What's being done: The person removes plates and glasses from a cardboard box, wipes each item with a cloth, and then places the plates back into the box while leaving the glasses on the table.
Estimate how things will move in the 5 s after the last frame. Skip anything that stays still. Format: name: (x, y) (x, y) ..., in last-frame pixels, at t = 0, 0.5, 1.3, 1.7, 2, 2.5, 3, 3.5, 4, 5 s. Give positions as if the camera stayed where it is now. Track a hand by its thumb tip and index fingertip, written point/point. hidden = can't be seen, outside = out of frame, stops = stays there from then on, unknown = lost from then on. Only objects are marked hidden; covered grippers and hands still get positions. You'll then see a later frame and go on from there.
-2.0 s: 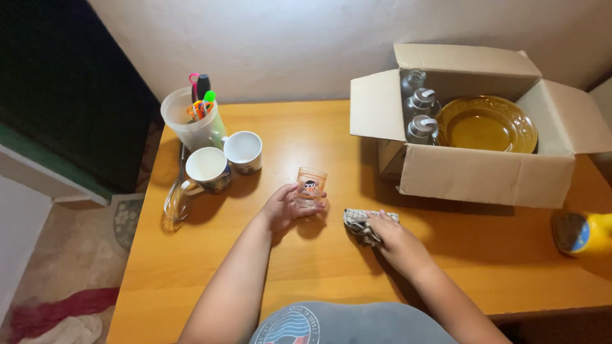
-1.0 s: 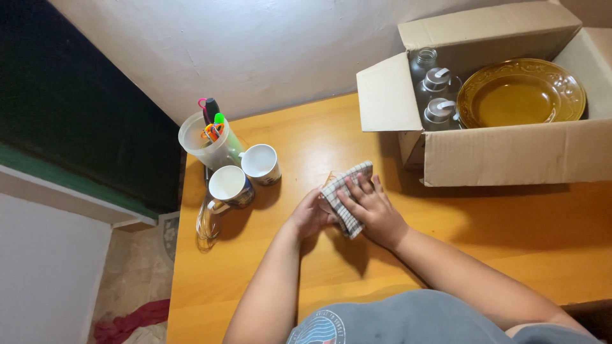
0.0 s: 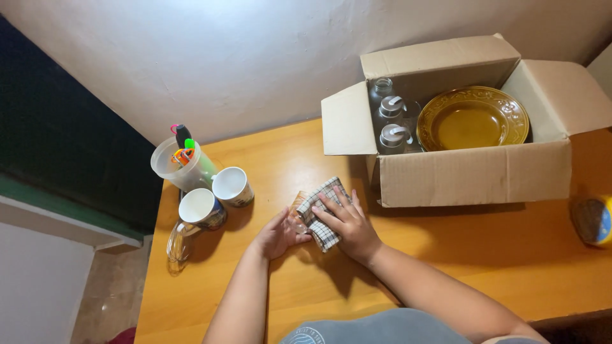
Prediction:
checkered cloth: (322, 213) (304, 233) (314, 222) (320, 217) (311, 228) (304, 240) (320, 219) (322, 227) (304, 246) (316, 227)
left hand: (286, 208)/(304, 207) (287, 206)/(310, 207) (288, 209)/(303, 202) (280, 215)/(299, 215) (289, 210)/(310, 214) (296, 213)/(309, 206) (288, 206)/(302, 194) (304, 215)/(313, 208) (299, 216)/(314, 211) (288, 208)/(305, 200)
right hand: (331, 222)/(312, 209) (304, 248)/(285, 242) (315, 236)/(302, 226) (329, 229)/(309, 215) (320, 240)/(296, 231) (304, 256)/(289, 244) (329, 230)/(308, 222) (324, 239)/(304, 231) (303, 259)/(288, 250) (321, 237)/(312, 218)

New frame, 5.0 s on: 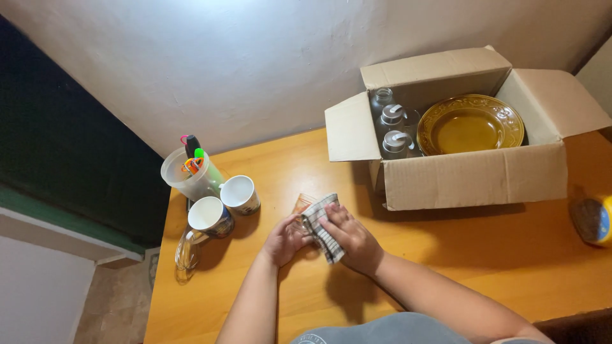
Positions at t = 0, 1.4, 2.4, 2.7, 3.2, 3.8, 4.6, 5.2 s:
small clear glass with cartoon print: (304, 215) (297, 218) (300, 222) (295, 233) (305, 222) (309, 218) (301, 233) (313, 230)
checkered cloth: (323, 227) (311, 242) (305, 248) (320, 226) (317, 247) (307, 248) (323, 227) (307, 259)
left hand: (293, 213)/(309, 205) (284, 214)/(307, 212) (283, 213)/(314, 213) (284, 214)/(309, 215) (290, 213)/(319, 219) (302, 213)/(320, 213) (289, 214)/(313, 217) (303, 209)/(321, 206)
right hand: (328, 237)/(319, 219) (326, 256)/(305, 243) (315, 258)/(295, 250) (330, 235)/(314, 220) (328, 264)/(303, 255) (313, 262)/(295, 255) (331, 237)/(313, 227) (313, 284)/(293, 272)

